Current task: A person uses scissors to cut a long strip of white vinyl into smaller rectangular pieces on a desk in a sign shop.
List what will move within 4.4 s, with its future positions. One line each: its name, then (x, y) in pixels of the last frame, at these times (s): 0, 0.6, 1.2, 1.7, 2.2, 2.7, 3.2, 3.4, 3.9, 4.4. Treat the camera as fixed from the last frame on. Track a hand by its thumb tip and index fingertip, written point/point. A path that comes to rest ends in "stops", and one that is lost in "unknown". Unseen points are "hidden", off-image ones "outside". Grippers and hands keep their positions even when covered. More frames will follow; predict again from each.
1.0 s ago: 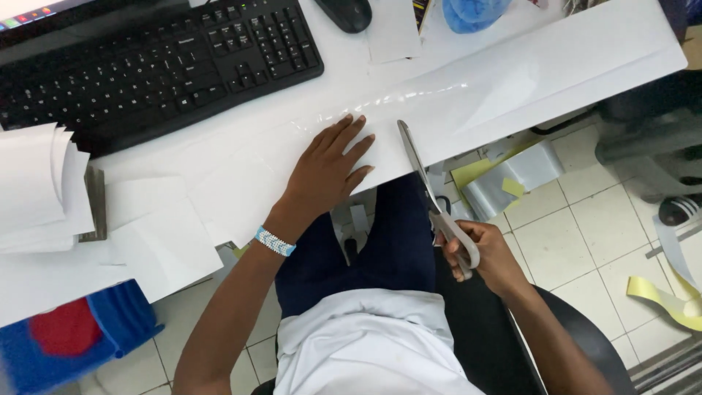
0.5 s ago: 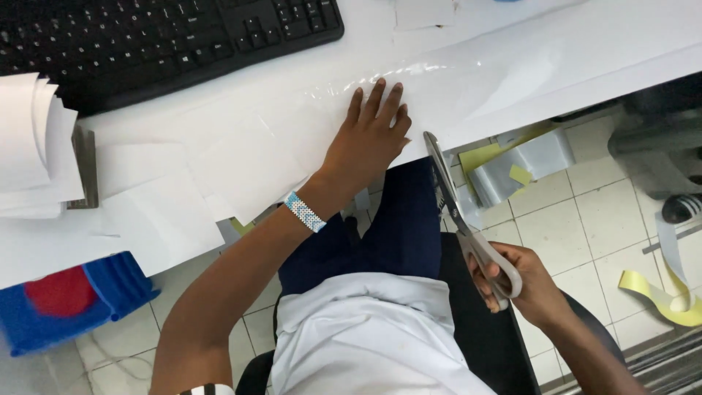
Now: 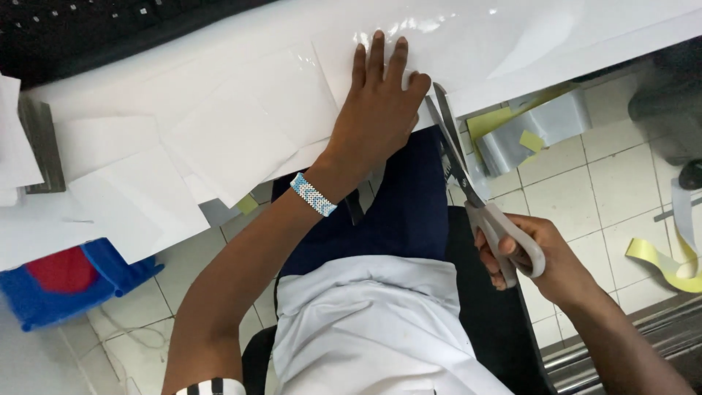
large grey-handled scissors: (478, 200) (463, 183) (458, 177) (453, 172) (449, 171) (447, 173) (446, 175) (446, 176) (444, 174) (444, 166)
long glossy white vinyl strip: (516, 35) (494, 46) (489, 45) (489, 42) (487, 41) (489, 41) (493, 38) (495, 38) (501, 34) (504, 31)
left hand: (410, 97)/(413, 81) (414, 105)/(420, 96) (415, 102)/(421, 97) (414, 102)/(419, 97) (410, 98)/(415, 96) (404, 93)/(412, 96) (412, 100)/(415, 93) (411, 97)/(414, 90) (400, 93)/(406, 82) (403, 94)/(406, 85)
right hand: (496, 241)/(479, 250) (468, 225)/(467, 234) (462, 220)/(458, 227) (458, 213)/(453, 223) (448, 208)/(462, 227) (443, 209)/(457, 225) (444, 209)/(449, 220) (442, 211)/(446, 220) (442, 209)/(446, 220) (445, 199)/(446, 214)

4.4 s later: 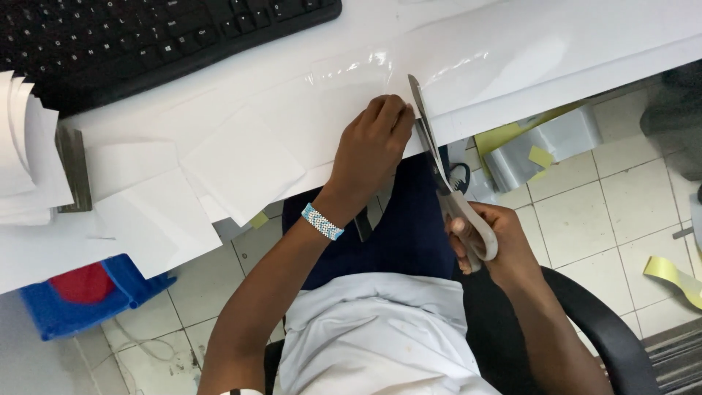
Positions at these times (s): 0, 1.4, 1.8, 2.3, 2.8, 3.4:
large grey-handled scissors: (445, 188) (439, 176) (438, 176) (437, 175) (436, 170) (430, 157)
right hand: (447, 220)/(449, 234) (436, 208)/(441, 222) (435, 207)/(436, 219) (434, 209)/(437, 214) (437, 200)/(436, 208) (425, 184)/(435, 201)

